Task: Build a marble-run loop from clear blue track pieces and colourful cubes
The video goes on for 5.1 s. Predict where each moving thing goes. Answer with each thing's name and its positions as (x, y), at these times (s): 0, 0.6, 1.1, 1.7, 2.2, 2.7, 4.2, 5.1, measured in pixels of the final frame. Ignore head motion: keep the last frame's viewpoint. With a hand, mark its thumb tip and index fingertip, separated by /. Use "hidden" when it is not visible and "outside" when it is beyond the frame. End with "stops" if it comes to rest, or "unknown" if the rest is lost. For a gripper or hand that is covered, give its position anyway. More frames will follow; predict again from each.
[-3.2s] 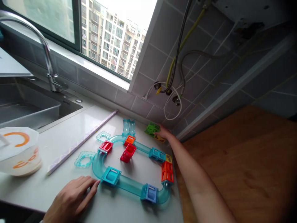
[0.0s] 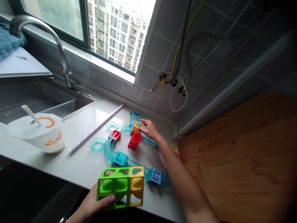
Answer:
yellow cube: (137, 179) (139, 171) (181, 147) (183, 142) (154, 167) (141, 153) (123, 156) (123, 155)
yellow cube: (136, 197) (140, 188) (174, 153) (178, 146) (143, 173) hidden (107, 180) outside
green cube: hidden hidden hidden hidden hidden hidden (101, 166) (123, 197)
green cube: hidden hidden hidden hidden hidden hidden (90, 171) (112, 198)
green cube: (122, 180) (124, 175) (125, 170) (130, 177) (132, 188) hidden (96, 201) outside
green cube: (107, 182) (108, 178) (111, 173) (116, 178) (117, 183) hidden (80, 203) outside
left hand: (115, 193)/(118, 174) (119, 185)/(117, 167) (124, 179)/(122, 165) (126, 185)/(124, 173) (128, 205)/(132, 181) unknown
right hand: (138, 129)/(140, 121) (143, 173)/(142, 158) (186, 148)/(186, 144) (187, 144)/(188, 140) (159, 174)/(158, 158) (142, 161)/(144, 147) (120, 164)/(124, 145) (123, 202)/(123, 185)

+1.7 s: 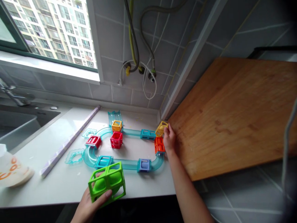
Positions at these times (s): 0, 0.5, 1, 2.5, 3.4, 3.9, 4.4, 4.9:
yellow cube: (163, 126) (133, 160) (117, 152) (102, 160) stops
yellow cube: (160, 132) (122, 169) hidden (88, 190) outside outside (117, 217) (121, 212)
green cube: hidden hidden hidden (82, 178) (110, 197) outside (160, 171) (158, 130)
green cube: hidden hidden hidden (63, 188) (90, 205) (112, 222) outside outside
green cube: (115, 177) (115, 186) hidden (79, 214) outside outside outside outside
green cube: (99, 184) (96, 189) hidden outside outside outside outside outside
left hand: (111, 186)/(109, 175) (109, 204)/(116, 180) unknown
right hand: (167, 127)/(168, 123) (137, 164)/(136, 149) (120, 158)/(120, 144) (102, 168)/(100, 149) (106, 203)/(104, 188) outside (162, 177)/(156, 163) (165, 145)/(167, 137)

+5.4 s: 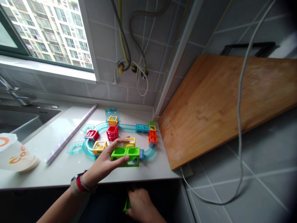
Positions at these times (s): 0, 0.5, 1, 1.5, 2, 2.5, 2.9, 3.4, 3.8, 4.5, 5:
yellow cube: (129, 143) (107, 164) (109, 165) (121, 161) (116, 163) (139, 149) stops
green cube: (127, 205) (139, 192) (139, 121) (140, 124) stops
green cube: (133, 156) (105, 182) (109, 182) (118, 177) (111, 176) (103, 170) (111, 171) (156, 137) stops
green cube: (119, 155) (86, 187) (90, 184) (103, 176) (96, 177) (85, 179) (93, 176) (93, 178) (99, 180) (123, 167) (130, 162)
left hand: (128, 158)/(128, 144) (93, 181)/(99, 164) (95, 180)/(105, 165) (108, 174)/(115, 161) (98, 172)/(101, 172) (91, 167)/(91, 173) (101, 169)/(99, 173) (99, 170)/(100, 175) (106, 175)/(105, 179) (124, 176)/(123, 166) (113, 184)/(116, 167)
right hand: (128, 218)/(127, 193) (141, 196)/(138, 184) (140, 124)/(141, 120) (124, 174)/(121, 155) (121, 180)/(113, 160) (138, 155)/(135, 141) (119, 177)/(116, 152) (152, 142)/(156, 131) (153, 141)/(154, 131) (123, 184)/(123, 157) (132, 175)/(133, 151)

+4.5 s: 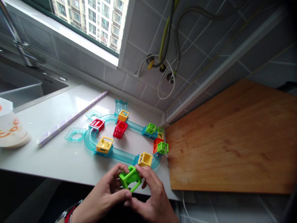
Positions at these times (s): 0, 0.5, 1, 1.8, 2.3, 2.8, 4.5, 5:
green cube: (130, 179) (140, 175) (128, 115) (92, 121) (94, 122) (97, 120) stops
lilac snake twist puzzle: (76, 116) (76, 116) (76, 116) (76, 116) (76, 116) (76, 116) (108, 151) (141, 200)
left hand: (130, 192)/(130, 176) (116, 198)/(121, 175) (108, 180)/(111, 180) (105, 182)/(108, 184) (108, 180)/(110, 182) (92, 175)/(95, 177) (96, 194)/(95, 184) (148, 220)/(142, 192)
right hand: (128, 201)/(134, 168) (140, 192)/(146, 163) (130, 124)/(134, 106) (112, 119)/(110, 111) (103, 123)/(97, 123) (104, 143)/(99, 133) (141, 188)/(138, 172) (161, 209)/(150, 195)

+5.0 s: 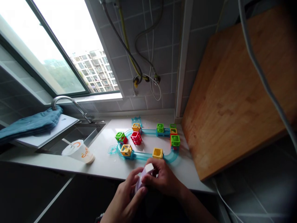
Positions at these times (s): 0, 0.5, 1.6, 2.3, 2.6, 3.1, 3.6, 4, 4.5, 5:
lilac snake twist puzzle: (143, 178) (143, 178) (139, 180) (137, 177) (136, 170) (134, 173) (135, 169) (135, 169) (103, 174) (121, 184)
left hand: (144, 187)/(144, 172) (142, 188)/(145, 177) (139, 184)/(143, 178) (138, 172)/(144, 183) (135, 172)/(142, 171) (135, 177)/(137, 165) (134, 174)/(136, 164) (133, 170)/(137, 167) (133, 185)/(143, 177) (130, 190)/(137, 181)
right hand: (145, 175)/(149, 174) (147, 161)/(154, 183) (142, 165)/(148, 184) (143, 174)/(145, 168) (142, 165)/(145, 170) (143, 164)/(146, 186) (141, 174)/(144, 185) (140, 181)/(143, 183) (144, 173)/(144, 192) (140, 175)/(136, 198)

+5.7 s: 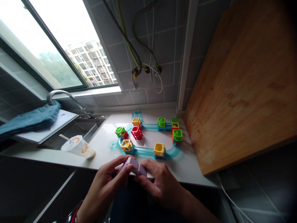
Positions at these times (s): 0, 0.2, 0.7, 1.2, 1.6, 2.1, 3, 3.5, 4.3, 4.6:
lilac snake twist puzzle: (132, 164) (131, 161) (122, 187) (132, 161) (137, 169) (136, 168) (133, 175) (131, 171) (131, 173) (132, 175)
left hand: (132, 167)/(133, 160) (137, 160)/(137, 160) (142, 152)/(140, 157) (133, 158)/(133, 150) (141, 165)/(142, 158) (142, 160)/(141, 156) (143, 160)/(143, 160) (142, 151)/(142, 149) (142, 160)/(142, 151) (143, 162)/(144, 151)
right hand: (137, 177)/(136, 172) (144, 167)/(138, 159) (144, 166)/(140, 155) (144, 169)/(145, 151) (140, 176)/(139, 164) (127, 187)/(143, 156) (140, 176)/(133, 168) (138, 167)/(140, 160) (140, 165)/(144, 159) (145, 160)/(139, 166)

